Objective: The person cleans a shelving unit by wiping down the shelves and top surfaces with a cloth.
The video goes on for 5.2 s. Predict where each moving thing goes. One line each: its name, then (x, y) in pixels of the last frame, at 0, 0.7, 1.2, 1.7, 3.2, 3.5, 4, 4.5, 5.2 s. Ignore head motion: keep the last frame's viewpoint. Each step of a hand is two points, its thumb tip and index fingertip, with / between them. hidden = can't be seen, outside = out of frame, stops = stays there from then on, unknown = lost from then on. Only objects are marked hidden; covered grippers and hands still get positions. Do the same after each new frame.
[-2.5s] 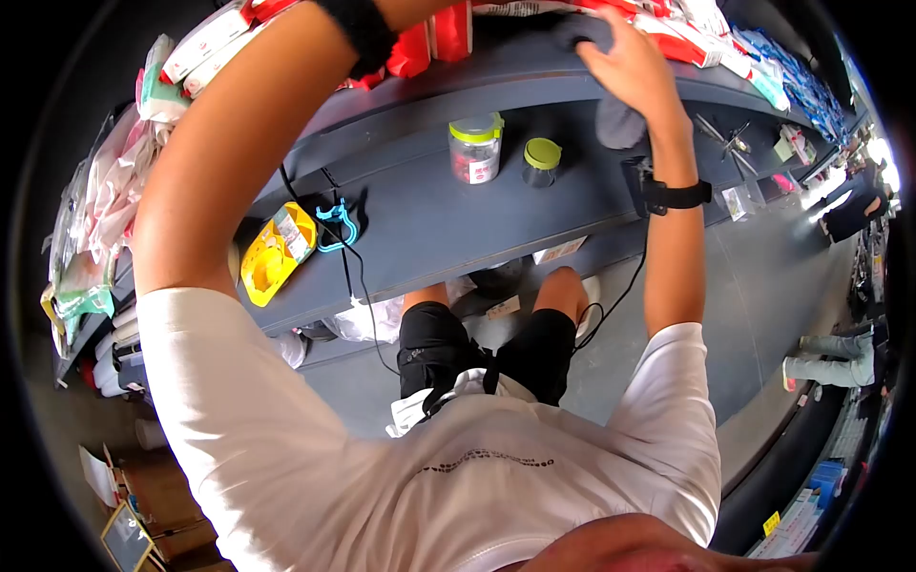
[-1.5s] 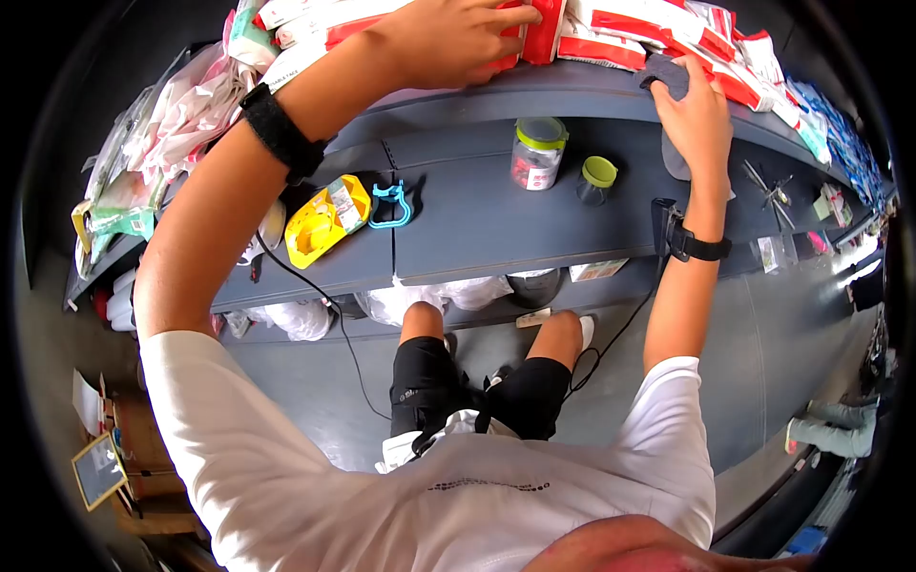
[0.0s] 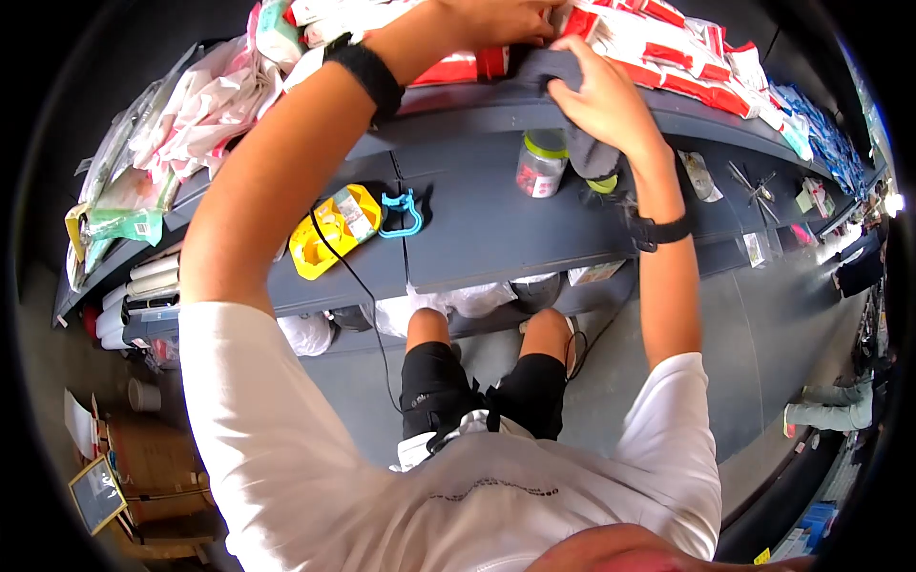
gray and blue cleaning cloth: (570, 97) (566, 119) (595, 101) hidden hidden (422, 95) (630, 130) (564, 94) (520, 71)
stack of red and white soft packs: (444, 60) (430, 66) (400, 54) hidden hidden (370, 53) (422, 65) (431, 56) (434, 42)
left hand: (533, 38)/(539, 33) (426, 75)/(466, 48) (432, 31)/(467, 24) unknown
right hand: (568, 89)/(575, 56) (548, 89)/(567, 54) (595, 70)/(592, 27) unknown

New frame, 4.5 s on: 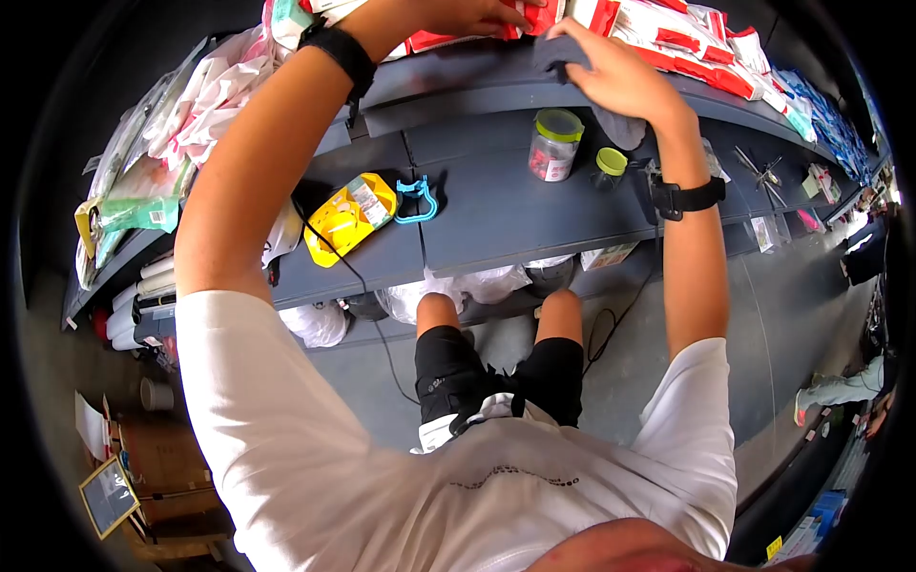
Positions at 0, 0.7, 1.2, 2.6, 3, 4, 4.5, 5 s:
gray and blue cleaning cloth: (575, 69) (531, 48) (648, 103) (693, 91) (636, 98) (272, 184) (316, 160) (203, 181)
stack of red and white soft packs: (444, 36) (446, 22) (441, 52) (406, 26) stops
left hand: (505, 35)/(524, 27) (509, 23)/(519, 18) (507, 50)/(505, 45) (623, 107)/(632, 91) (585, 217)/(595, 189) (191, 254)/(183, 237) (159, 251)/(149, 217) (165, 255)/(166, 235)
right hand: (568, 65)/(548, 34) (530, 51)/(528, 22) (645, 86)/(638, 53) (688, 101)/(700, 80) (625, 121)/(642, 85) (306, 181)/(252, 147) (324, 154)/(302, 117) (212, 175)/(187, 151)

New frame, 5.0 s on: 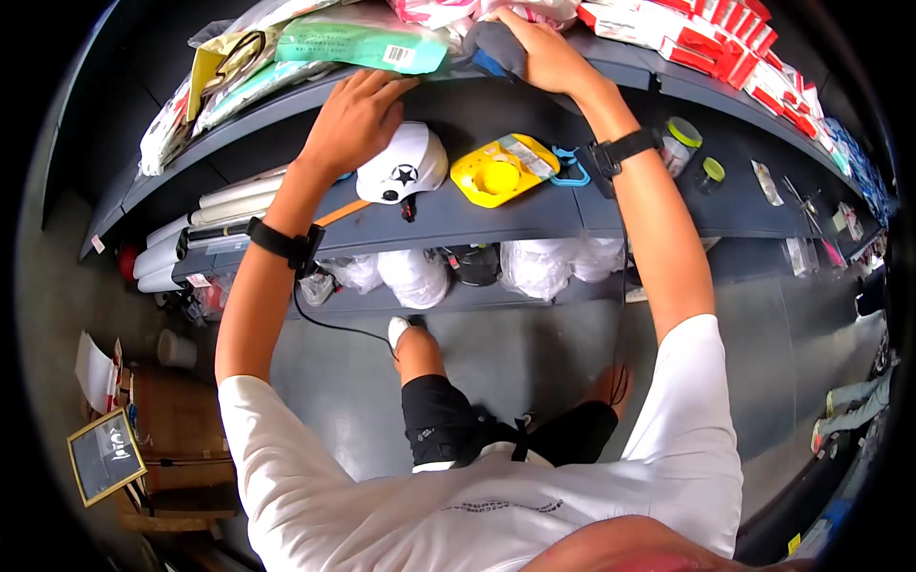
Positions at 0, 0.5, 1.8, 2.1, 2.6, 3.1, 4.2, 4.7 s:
gray and blue cleaning cloth: (495, 50) (530, 42) (516, 54) (480, 70) (327, 123) (265, 127) (207, 165) (194, 172)
green flat plastic packet: (361, 46) outside (397, 14) (368, 40) stops
left hand: (394, 106)/(410, 83) (381, 45)/(420, 17) (338, 59)/(359, 37) (253, 156)/(271, 133) (233, 144)/(228, 102) (219, 123)/(221, 90) (150, 190)/(153, 176) (155, 190)/(156, 176)
right hand: (514, 50)/(494, 14) (511, 36)/(516, 15) (511, 48)/(517, 16) (484, 65)/(502, 39) (321, 131)/(319, 101) (266, 132)/(252, 112) (232, 158)/(208, 149) (201, 169)/(185, 155)

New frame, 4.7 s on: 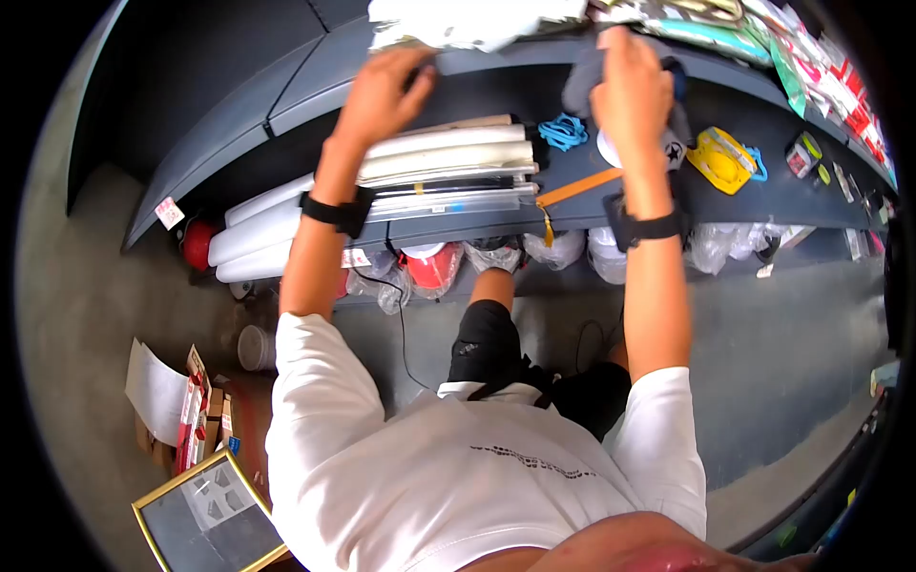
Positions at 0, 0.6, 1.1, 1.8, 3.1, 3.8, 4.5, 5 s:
gray and blue cleaning cloth: (594, 83) (350, 134) (293, 113) (327, 65) (259, 97) (194, 165) (223, 145) (197, 144)
left hand: (448, 81)/(457, 58) (371, 145)/(351, 101) (170, 156)/(168, 147) (160, 166)/(162, 161) (156, 168)/(165, 166) (153, 174)/(157, 164) (232, 168)/(216, 127) (176, 163)/(174, 158)
right hand: (606, 84)/(605, 53) (370, 100)/(347, 82) (221, 136)/(237, 109) (325, 74)/(335, 50) (263, 93)/(248, 93) (180, 176)/(191, 162) (215, 142)/(219, 124) (283, 85)/(303, 75)

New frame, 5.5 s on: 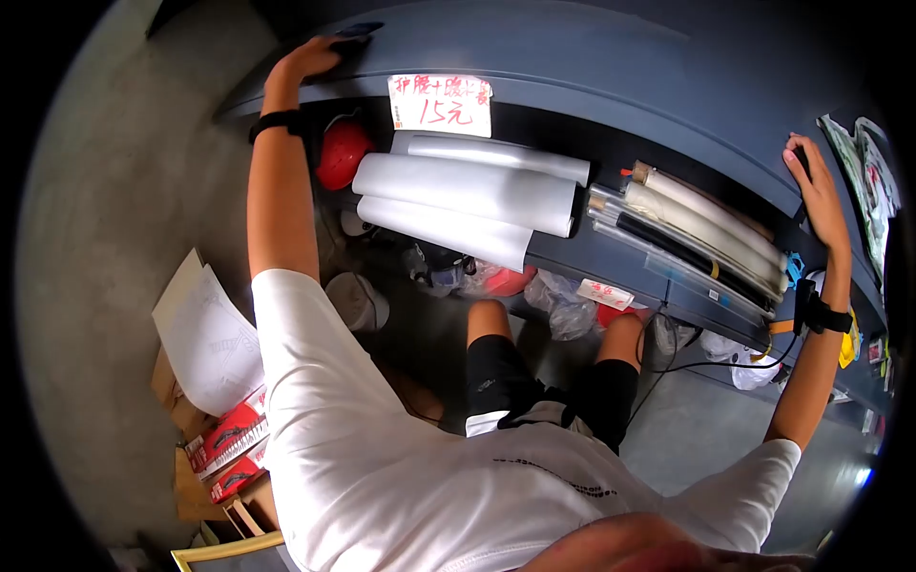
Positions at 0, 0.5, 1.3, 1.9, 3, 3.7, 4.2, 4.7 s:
gray and blue cleaning cloth: (351, 40) (569, 39) (512, 39) (388, 32) (701, 114) (552, 6) (807, 136) (833, 194)
left hand: (353, 54)/(371, 30) (513, 37)/(520, 23) (551, 14)/(523, 17) (385, 25)/(360, 38) (376, 13)/(373, 18) (380, 40)/(368, 36) (382, 42)/(372, 39) (365, 58)/(373, 44)
right hand: (792, 154)/(796, 152) (798, 160)/(801, 156) (798, 162)/(803, 156) (801, 157)/(807, 148) (710, 123)/(685, 86) (604, 30)/(568, 17) (825, 176)/(793, 123) (847, 244)/(826, 194)

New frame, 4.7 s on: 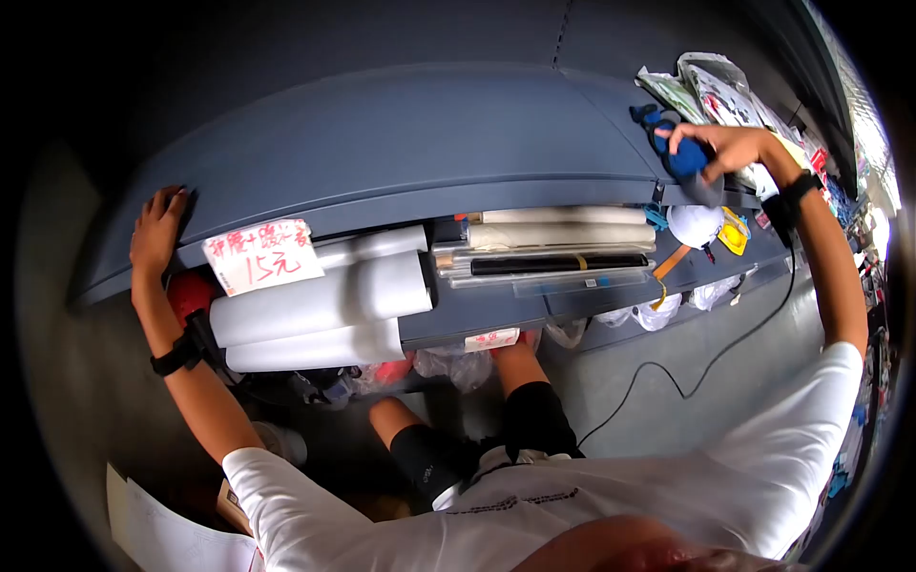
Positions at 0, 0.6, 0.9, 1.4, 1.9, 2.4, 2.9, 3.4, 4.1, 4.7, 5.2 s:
gray and blue cleaning cloth: (680, 150) (598, 81) (578, 108) (724, 184) (681, 138) (662, 116) (641, 99) (701, 163) (640, 140) (556, 185) (697, 197)
left hand: (173, 213)/(178, 193) (169, 213)/(173, 195) (173, 200)/(168, 194) (221, 161)/(222, 146) (551, 128)/(525, 119) (535, 138)/(526, 111) (526, 138)/(518, 114) (533, 141)/(525, 122) (530, 140)/(522, 120) (559, 222)/(591, 136) (700, 222)/(654, 136)
right hand: (710, 185)/(672, 155) (612, 85)/(580, 76) (618, 125)/(591, 117) (745, 203)/(734, 189) (699, 153)/(682, 121) (675, 122)/(669, 109) (657, 111)/(624, 93) (718, 182)/(707, 161) (677, 160)/(670, 134) (572, 210)/(566, 188) (717, 244)/(731, 232)

